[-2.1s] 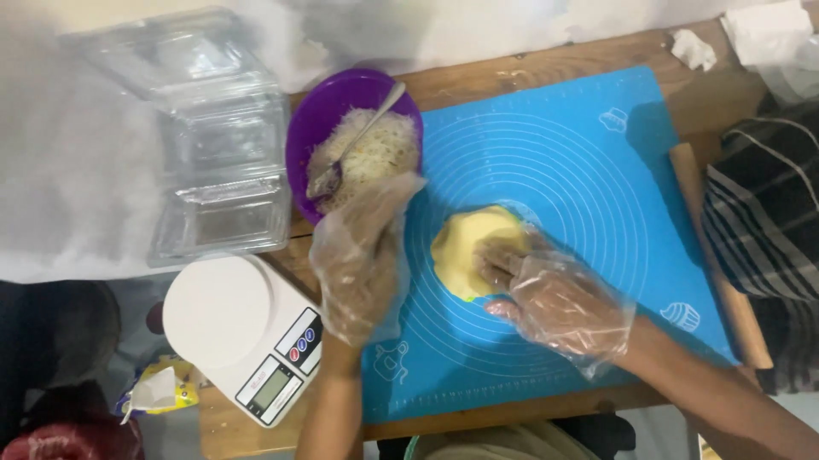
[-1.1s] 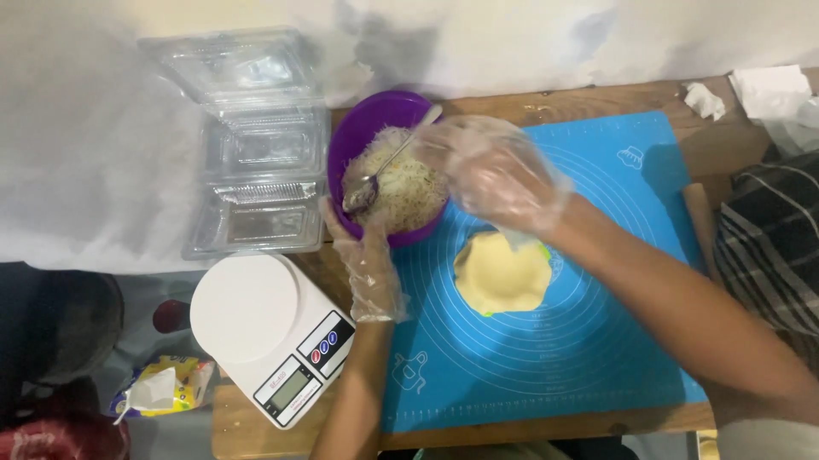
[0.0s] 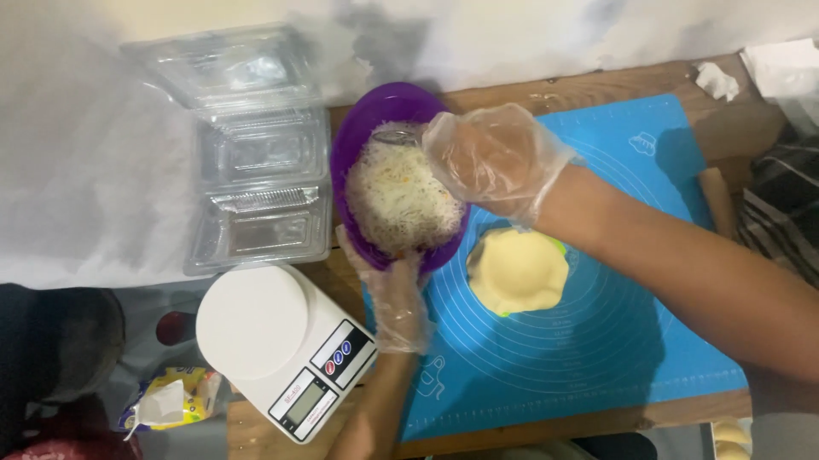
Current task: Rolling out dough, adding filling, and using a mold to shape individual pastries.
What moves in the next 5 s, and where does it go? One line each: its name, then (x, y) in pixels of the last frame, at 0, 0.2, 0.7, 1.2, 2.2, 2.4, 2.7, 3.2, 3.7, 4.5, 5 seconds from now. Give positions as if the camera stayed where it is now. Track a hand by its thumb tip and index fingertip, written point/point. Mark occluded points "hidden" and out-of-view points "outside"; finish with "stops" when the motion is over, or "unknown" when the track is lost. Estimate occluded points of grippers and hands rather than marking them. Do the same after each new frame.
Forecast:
purple bowl of noodle filling: (399, 179) (418, 177) (439, 176) (437, 172) (427, 173) (426, 174) (425, 173) (417, 169) (421, 167) (421, 180) (411, 181)
metal spoon: (420, 135) (442, 146) hidden hidden (526, 85) (546, 75) (525, 100) (479, 176) (470, 190) (487, 136) (526, 94)
left hand: (420, 255)/(350, 223) (428, 259)/(352, 220) (460, 254)/(370, 221) (468, 243)/(368, 209) (453, 242)/(368, 206) (456, 245)/(360, 206) (454, 245)/(359, 209) (448, 235)/(354, 200) (449, 248)/(358, 198) (448, 250)/(352, 214) (438, 249)/(350, 220)
right hand: (473, 208)/(463, 123) (507, 220)/(521, 146) (497, 218)/(535, 164) (465, 197)/(512, 159) (459, 142)/(456, 149) (534, 135)/(529, 133) (551, 134)/(549, 134) (519, 184)/(519, 187) (490, 174)/(493, 176) (474, 144)/(462, 140) (435, 180)/(451, 171)

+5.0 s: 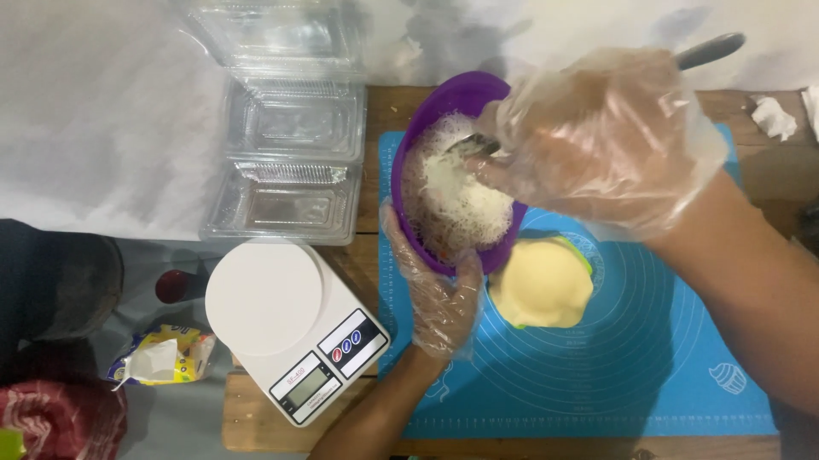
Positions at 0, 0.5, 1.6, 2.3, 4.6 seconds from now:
purple bowl of noodle filling: (459, 174) (453, 173) (455, 163) (454, 160) (449, 159)
metal spoon: (595, 97) (597, 93) (675, 250) (634, 276) (463, 144)
yellow dough wrapper: (540, 282) (540, 282) (540, 282) (540, 282) (556, 281)
lime green pastry mold: (545, 281) (545, 281) (545, 281) (545, 281) (565, 277)
spoonful of noodle filling: (444, 169) (458, 154) (563, 277) (544, 276) (550, 282)
left hand: (475, 249)/(384, 205) (466, 244)/(375, 206) (450, 223)/(376, 185) (447, 225)/(374, 189) (539, 304)/(567, 270)
right hand: (495, 178)/(510, 170) (454, 147)/(504, 125) (706, 270)/(646, 263) (637, 286)/(641, 296) (593, 312)/(572, 268)

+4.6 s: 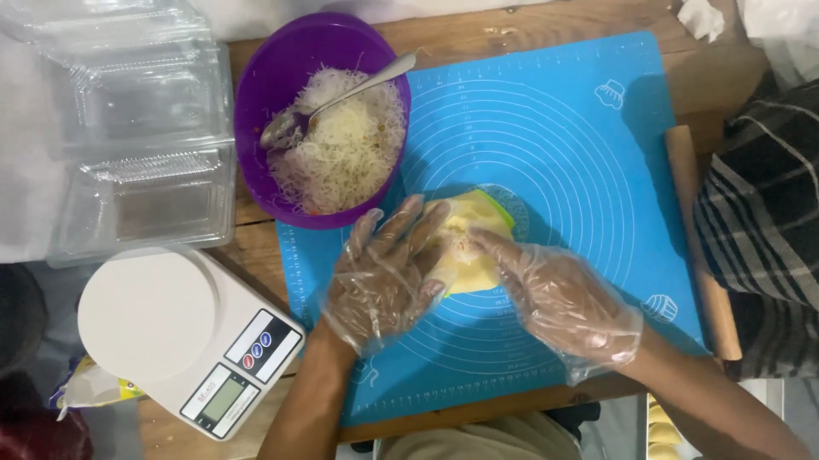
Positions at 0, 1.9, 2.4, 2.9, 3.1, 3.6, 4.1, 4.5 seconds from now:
left hand: (442, 275)/(465, 234) (397, 228)/(439, 196) (451, 267)/(457, 217) (434, 266)/(431, 227) (440, 276)/(450, 246) (464, 314)/(419, 242) (445, 297)/(408, 224) (445, 297)/(418, 223)
right hand: (509, 270)/(479, 227) (519, 253)/(489, 202) (512, 271)/(474, 227) (542, 260)/(504, 214) (544, 255)/(511, 207) (550, 199)/(517, 175) (530, 220)/(513, 182) (518, 236)/(505, 204)

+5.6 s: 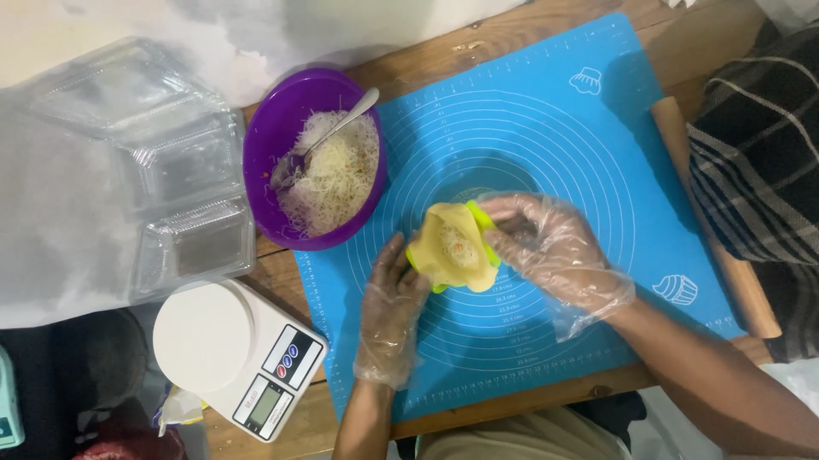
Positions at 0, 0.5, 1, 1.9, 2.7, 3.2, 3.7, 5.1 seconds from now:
yellow dough wrapper: (457, 247) (449, 245) (453, 231) (515, 239) (498, 224) (507, 230) (503, 213) (500, 219)
lime green pastry mold: (454, 248) (452, 251) (463, 233) (525, 244) (505, 219) (510, 224) (508, 214) (505, 218)
left hand: (439, 282)/(399, 233) (456, 284)/(408, 230) (484, 278)/(410, 225) (460, 286)/(434, 243) (527, 245)/(487, 206) (531, 228)/(498, 214) (522, 240)/(490, 205) (505, 244)/(480, 228)
right hand: (483, 231)/(472, 204) (477, 259)/(459, 233) (470, 278)/(479, 226) (548, 205)/(520, 193) (537, 172)/(502, 183) (522, 162)/(497, 204) (537, 130)/(502, 168) (521, 164)/(500, 190)

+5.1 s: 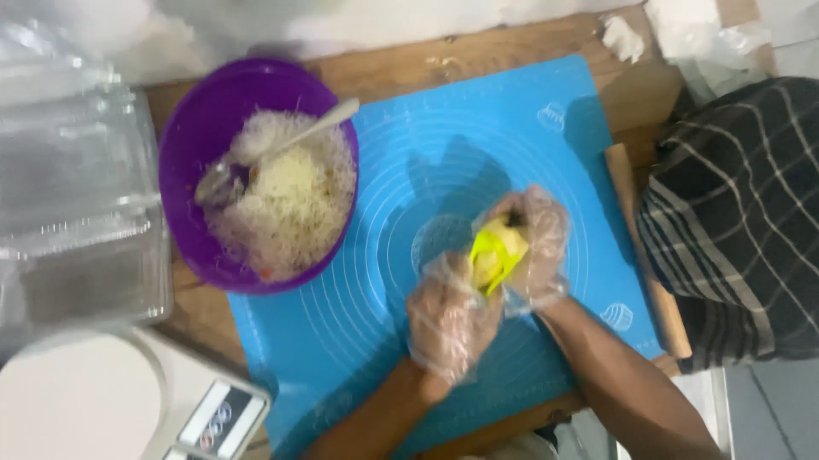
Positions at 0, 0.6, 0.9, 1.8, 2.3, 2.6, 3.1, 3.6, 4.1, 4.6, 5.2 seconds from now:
yellow dough wrapper: (493, 257) (470, 260) (478, 267) (459, 258) (460, 256) (444, 257) hidden hidden hidden (476, 291) hidden
lime green pastry mold: (496, 256) (474, 257) (481, 263) (465, 255) (469, 255) (454, 254) (443, 239) (433, 241) (471, 246) (487, 278) (458, 241)
strip of excess dough: hidden hidden hidden hidden hidden (497, 250) (524, 250) (492, 342) (505, 312) stops
left hand: (498, 284)/(472, 265) (497, 263)/(478, 249) (500, 267)/(475, 270) (483, 261)/(463, 234) (476, 259)/(462, 231) (471, 254)/(451, 225) (465, 252)/(424, 209) (436, 233)/(422, 198) (493, 271)/(442, 220) (518, 293)/(474, 257) (470, 256)/(416, 204)
right hand: (526, 204)/(492, 225) (492, 210)/(466, 230) (505, 203)/(468, 229) (487, 259)/(471, 219) (493, 235)/(489, 225) (504, 213)/(501, 212) (526, 195)/(512, 190) (490, 296)/(477, 277) (513, 195)/(488, 217) (533, 210)/(492, 252) (521, 203)/(481, 217)

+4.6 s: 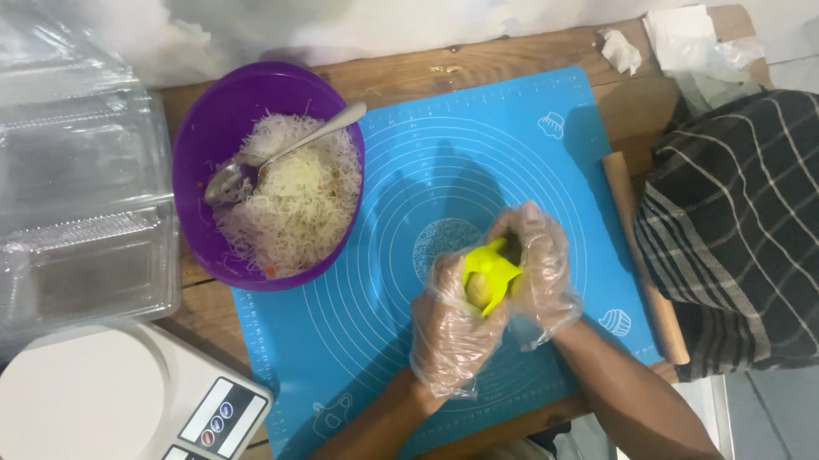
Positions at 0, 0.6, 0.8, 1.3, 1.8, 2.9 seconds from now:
yellow dough wrapper: (477, 289) hidden hidden hidden (463, 233) hidden
lime green pastry mold: (489, 276) (460, 241) (444, 240) (443, 240) (441, 237) (472, 251)
left hand: (518, 292)/(476, 256) (472, 256)/(420, 204) (459, 248)/(416, 207) (481, 263)/(418, 195) (417, 256)/(424, 199) (490, 280)/(453, 223)
right hand: (535, 209)/(494, 251) (522, 204)/(483, 218) (472, 239)/(470, 207) (465, 258)/(472, 222) (493, 218)/(488, 199) (459, 250)/(472, 196)

